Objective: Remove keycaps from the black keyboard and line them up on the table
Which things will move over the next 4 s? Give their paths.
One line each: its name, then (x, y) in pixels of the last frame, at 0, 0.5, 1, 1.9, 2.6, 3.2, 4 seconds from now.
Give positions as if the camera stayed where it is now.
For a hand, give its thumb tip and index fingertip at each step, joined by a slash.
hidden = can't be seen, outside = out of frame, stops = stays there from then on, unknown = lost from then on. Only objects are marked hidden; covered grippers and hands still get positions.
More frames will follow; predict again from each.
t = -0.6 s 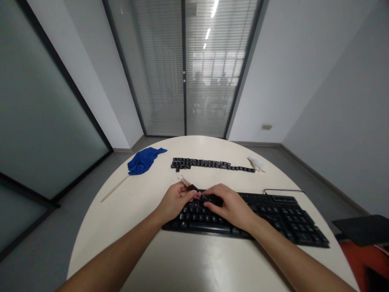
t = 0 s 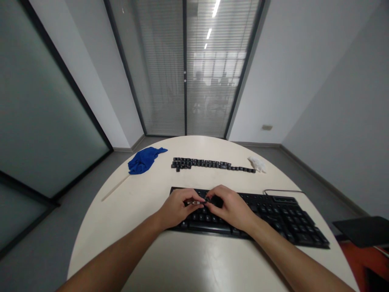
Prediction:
black binder clip: (196, 202) (202, 215) (195, 213) (190, 197) (190, 200) (190, 200) (194, 190)
black keycap: (207, 200) (208, 197) (205, 186) (202, 172) (192, 167) stops
left hand: (204, 205)/(204, 203) (201, 210)/(210, 212) (198, 210)/(208, 211) (200, 200)/(201, 199) (200, 202)/(201, 201) (200, 202)/(202, 202) (199, 195)/(199, 194)
right hand: (209, 203)/(207, 200) (210, 200)/(206, 197) (211, 193)/(207, 189) (202, 175)/(199, 173) (196, 169)/(195, 168) (194, 168)/(193, 163) (218, 215)/(209, 195)

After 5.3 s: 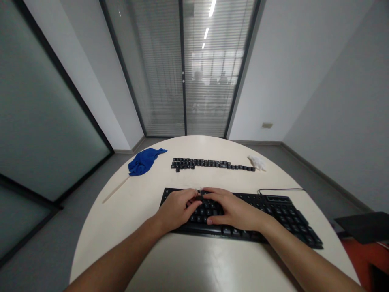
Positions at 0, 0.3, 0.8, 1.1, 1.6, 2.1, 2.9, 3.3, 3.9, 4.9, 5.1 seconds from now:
black binder clip: (200, 196) (196, 191) (191, 188) (190, 187) (194, 192) (196, 196) (202, 215) (204, 218) (204, 222) (199, 212) (198, 210)
left hand: (200, 201)/(198, 204) (199, 195)/(195, 198) (197, 191)/(194, 192) (197, 189)/(193, 191) (199, 198)/(198, 197) (199, 198)/(201, 197) (200, 210)/(208, 211) (202, 213)/(209, 213) (203, 216)/(209, 219) (197, 206)/(206, 208) (196, 205)/(205, 206)
right hand: (209, 224)/(201, 196) (208, 225)/(201, 196) (209, 224)/(201, 196) (205, 210)/(200, 197) (204, 204)/(201, 199) (203, 200)/(202, 196) (205, 198)/(201, 198) (206, 199)/(202, 200) (207, 202)/(207, 200) (213, 192)/(209, 188) (214, 193)/(207, 187)

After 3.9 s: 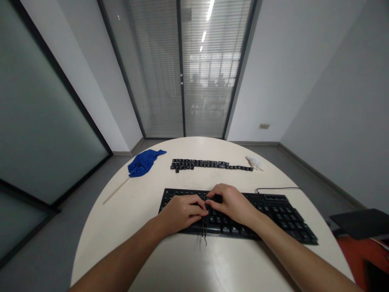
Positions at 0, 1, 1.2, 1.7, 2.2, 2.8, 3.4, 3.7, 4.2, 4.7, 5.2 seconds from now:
black binder clip: (204, 221) (200, 212) (199, 209) (197, 209) (197, 209) (191, 190) (192, 191) (191, 191) (192, 190) (192, 190) (195, 191)
black keycap: hidden (212, 191) (211, 190) (208, 191) (208, 190) (204, 176) (197, 168) stops
left hand: (203, 215)/(209, 218) (197, 206)/(207, 207) (196, 204)/(206, 206) (195, 205)/(205, 207) (196, 206)/(204, 206) (194, 193)/(194, 192) (194, 194)/(195, 193) (193, 194)/(194, 193) (194, 194)/(194, 193) (195, 194)/(194, 193) (199, 194)/(198, 196)
right hand: (207, 201)/(207, 199) (213, 192)/(209, 188) (213, 192)/(207, 187) (210, 195)/(205, 188) (209, 193)/(205, 188) (208, 178)/(205, 175) (199, 169)/(197, 166) (199, 170)/(198, 166) (198, 169)/(197, 166) (197, 170)/(197, 164) (211, 198)/(207, 193)

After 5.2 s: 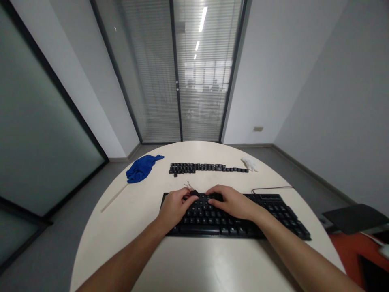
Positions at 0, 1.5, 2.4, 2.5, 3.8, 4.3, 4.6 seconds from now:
black binder clip: (194, 193) (199, 198) (196, 194) (199, 204) (194, 192) (199, 200) (199, 203)
left hand: (197, 196)/(196, 198) (202, 201)/(200, 203) (200, 198)/(200, 198) (204, 205)/(203, 207) (200, 195)/(197, 196) (203, 203)/(203, 205) (203, 205)/(207, 205)
right hand: (210, 200)/(206, 195) (209, 211)/(205, 206) (208, 208)/(203, 205) (210, 209)/(204, 206) (207, 207)/(202, 202) (209, 206)/(205, 199) (210, 203)/(203, 199)

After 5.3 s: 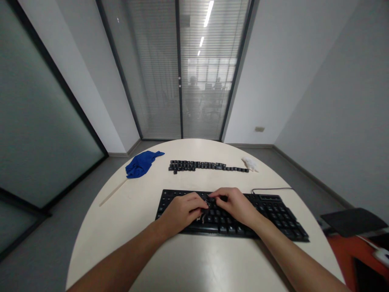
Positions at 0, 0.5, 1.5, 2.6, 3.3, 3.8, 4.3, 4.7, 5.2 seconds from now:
black binder clip: (202, 212) (201, 210) (200, 209) (197, 209) (194, 202) (196, 194) (197, 192) (201, 200) (196, 194)
black keyboard: (230, 214) (230, 214) (230, 214) (230, 214) (230, 214) (230, 216) (222, 216) stops
black keycap: (212, 198) (210, 197) (207, 189) (198, 169) stops
left hand: (199, 207)/(209, 210) (198, 207)/(208, 208) (197, 210)/(207, 208) (196, 209)/(206, 209) (202, 203)/(204, 202) (201, 198)/(199, 199) (199, 197)/(197, 200) (202, 204)/(200, 206) (199, 198)/(194, 202)
right hand: (216, 198)/(207, 196) (214, 198)/(206, 194) (210, 191)/(206, 188) (201, 171)/(198, 168) (205, 183)/(203, 178) (223, 226)/(214, 202) (212, 225)/(206, 203) (210, 226)/(204, 206) (208, 223)/(201, 206)

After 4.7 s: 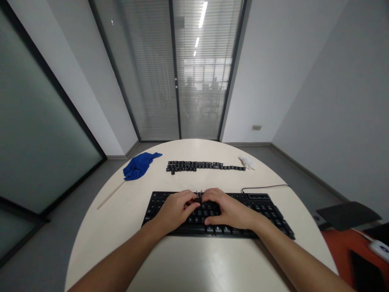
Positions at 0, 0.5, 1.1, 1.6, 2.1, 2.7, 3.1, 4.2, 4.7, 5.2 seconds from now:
black binder clip: (198, 199) (193, 193) (190, 191) stops
black keycap: hidden hidden hidden hidden (202, 197) (202, 177) (199, 170) stops
left hand: (198, 203)/(197, 205) (196, 197)/(191, 201) (195, 195)/(193, 197) (194, 192)/(188, 196) (194, 193)/(188, 195) (194, 194)/(189, 197) stops
right hand: (207, 224)/(201, 205) (205, 221)/(198, 204) (201, 211)/(199, 202) (199, 210)/(195, 204) (204, 199)/(201, 195) (206, 179)/(204, 176) (202, 173)/(200, 170) (201, 171)/(199, 168) (202, 173)/(200, 168) (215, 221)/(205, 192)

